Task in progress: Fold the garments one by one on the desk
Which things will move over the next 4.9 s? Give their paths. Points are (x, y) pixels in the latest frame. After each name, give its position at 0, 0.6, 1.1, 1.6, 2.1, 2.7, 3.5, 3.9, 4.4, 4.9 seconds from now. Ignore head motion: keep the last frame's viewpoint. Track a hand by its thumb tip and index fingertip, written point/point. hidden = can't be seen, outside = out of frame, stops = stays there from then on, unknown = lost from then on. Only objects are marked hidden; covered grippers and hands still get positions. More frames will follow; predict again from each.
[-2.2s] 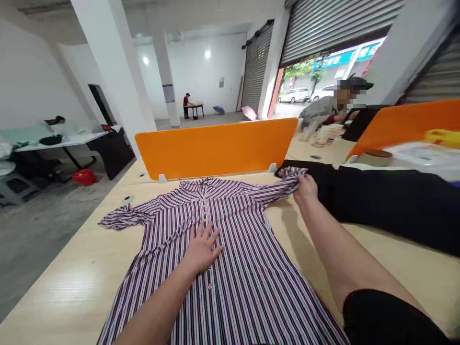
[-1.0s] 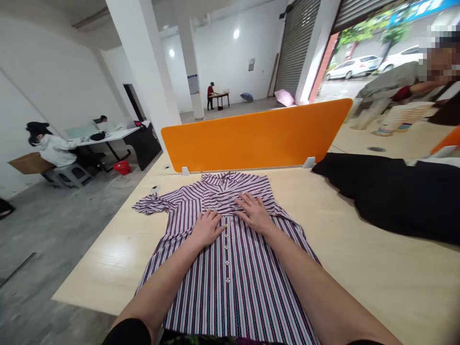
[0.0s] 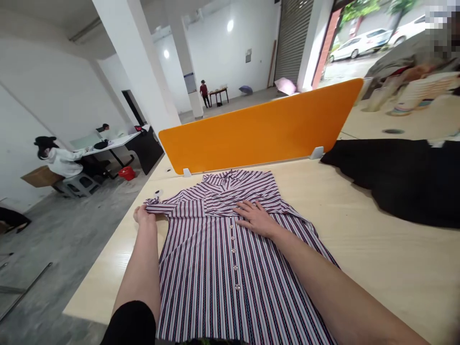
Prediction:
left hand: (146, 197)/(143, 191) (194, 207)/(196, 202) (190, 192)/(193, 188) (177, 190)/(178, 183) (182, 195)/(182, 189) (200, 207)/(194, 195) (197, 213)/(193, 198) (195, 204)/(190, 194) (199, 202)/(195, 193) (199, 225)/(195, 212)
right hand: (236, 221)/(231, 210) (243, 212)/(239, 204) (249, 206)/(239, 194) (248, 208)/(241, 194) (248, 208)/(241, 193) (236, 194)/(227, 190) (231, 207)/(232, 195) (238, 198)/(241, 185) (246, 195)/(251, 187) (253, 219)/(254, 206)

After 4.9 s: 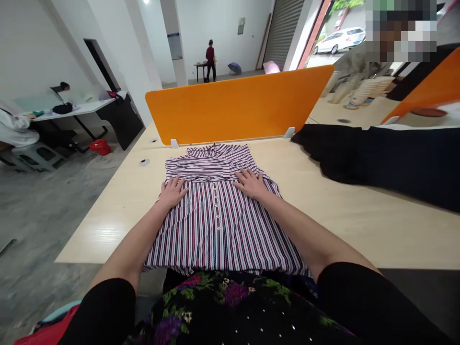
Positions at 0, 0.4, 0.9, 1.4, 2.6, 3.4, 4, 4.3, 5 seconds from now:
striped dress: (216, 206) (216, 206) (216, 206) (217, 209) (221, 223) (215, 187) (217, 199) (218, 201) (190, 199)
left hand: (187, 189)/(183, 179) (194, 238)/(192, 218) (155, 250)/(153, 235) (147, 261)/(144, 258) (115, 260)/(113, 249) (182, 218)/(186, 203) (158, 229)/(171, 216) (191, 213)/(195, 202) (218, 222)/(218, 214)
right hand: (234, 183)/(235, 174) (253, 223)/(251, 206) (291, 241)/(283, 226) (336, 268)/(330, 266) unknown

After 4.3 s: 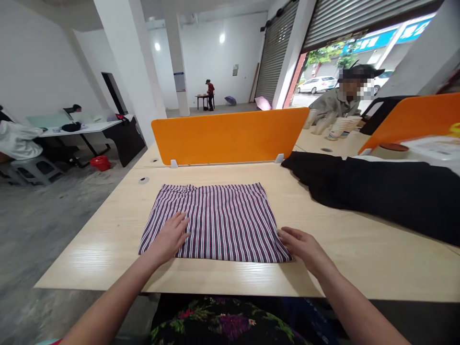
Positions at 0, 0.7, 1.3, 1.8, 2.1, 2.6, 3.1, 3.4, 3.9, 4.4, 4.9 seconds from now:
striped dress: (214, 221) (183, 219) (185, 225) (182, 229) (182, 230) (181, 229) (176, 228) (176, 228) (176, 232) (174, 231) (182, 236)
left hand: (187, 233)/(192, 221) (214, 244)/(214, 234) (202, 241)/(202, 254) (180, 247)/(173, 255) (172, 236)/(169, 246) (166, 237)/(162, 240) (144, 239)/(143, 240) (146, 241)/(145, 241) (145, 242)/(145, 241) (134, 247)/(129, 245) (154, 257)/(160, 241)
right hand: (277, 232)/(279, 229) (186, 209)/(183, 199) (199, 206)/(190, 204) (185, 192)/(183, 187) (189, 213)/(187, 212) (186, 188)/(187, 185) (190, 196)/(191, 193) (192, 195)/(192, 197) (176, 189)/(175, 192) (169, 193)/(167, 191) (185, 212)/(184, 205)

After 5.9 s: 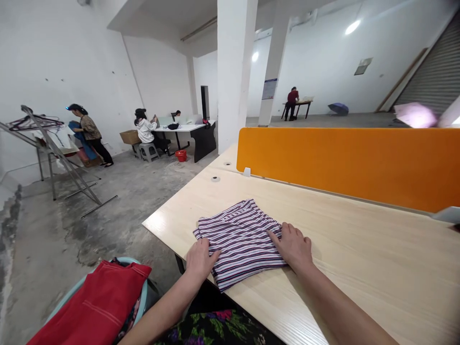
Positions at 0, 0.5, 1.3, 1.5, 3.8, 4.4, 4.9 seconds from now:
striped dress: (243, 241) (244, 243) (221, 262) (183, 260) hidden hidden hidden
left hand: (216, 249)/(209, 248) (216, 247)/(216, 249) (181, 274)/(185, 254) (133, 279)/(138, 259) (279, 228)/(275, 229) (278, 226)/(271, 226) (279, 226)/(272, 226)
right hand: (271, 230)/(281, 227) (272, 232)/(277, 237) (238, 248)/(237, 235) (194, 241)/(195, 225) unknown

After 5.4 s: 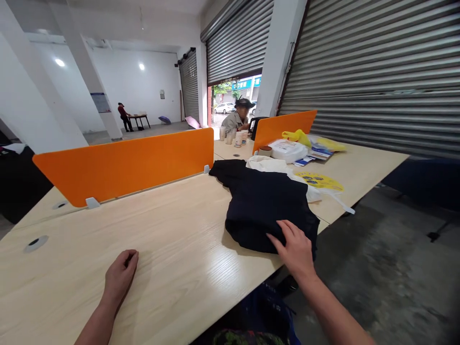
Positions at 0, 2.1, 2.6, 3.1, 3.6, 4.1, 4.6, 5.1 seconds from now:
navy blazer: (270, 211) (210, 255) (167, 282) (142, 253) (142, 254) (173, 271) (166, 261) (167, 270)
left hand: (138, 253)/(137, 255) (132, 283)/(139, 278) outside outside (58, 296)/(56, 284) (123, 302)/(127, 267) (54, 223)/(47, 222) outside/(60, 329)
right hand: (270, 235)/(271, 223) outside/(129, 334) unknown

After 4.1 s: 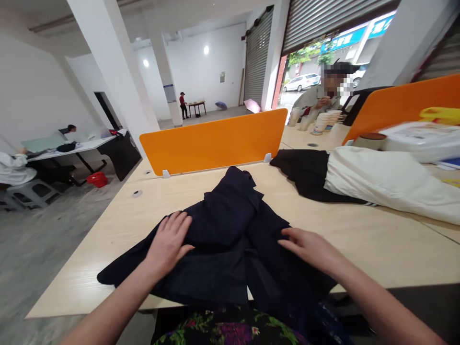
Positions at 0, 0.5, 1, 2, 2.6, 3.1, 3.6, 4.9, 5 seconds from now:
navy blazer: (226, 240) (219, 230) (220, 238) (214, 238) (223, 245) (223, 249) (215, 242) (212, 232) (212, 232)
left hand: (190, 245)/(194, 223) (151, 180)/(147, 179) (161, 261)/(153, 245) (157, 243)/(156, 239) (167, 259)/(188, 253) unknown
right hand: (281, 239)/(282, 238) (265, 237)/(270, 245) (261, 245)/(263, 245) (267, 229)/(267, 222) (245, 216)/(244, 214) (312, 178)/(321, 171) (228, 210)/(228, 202) unknown

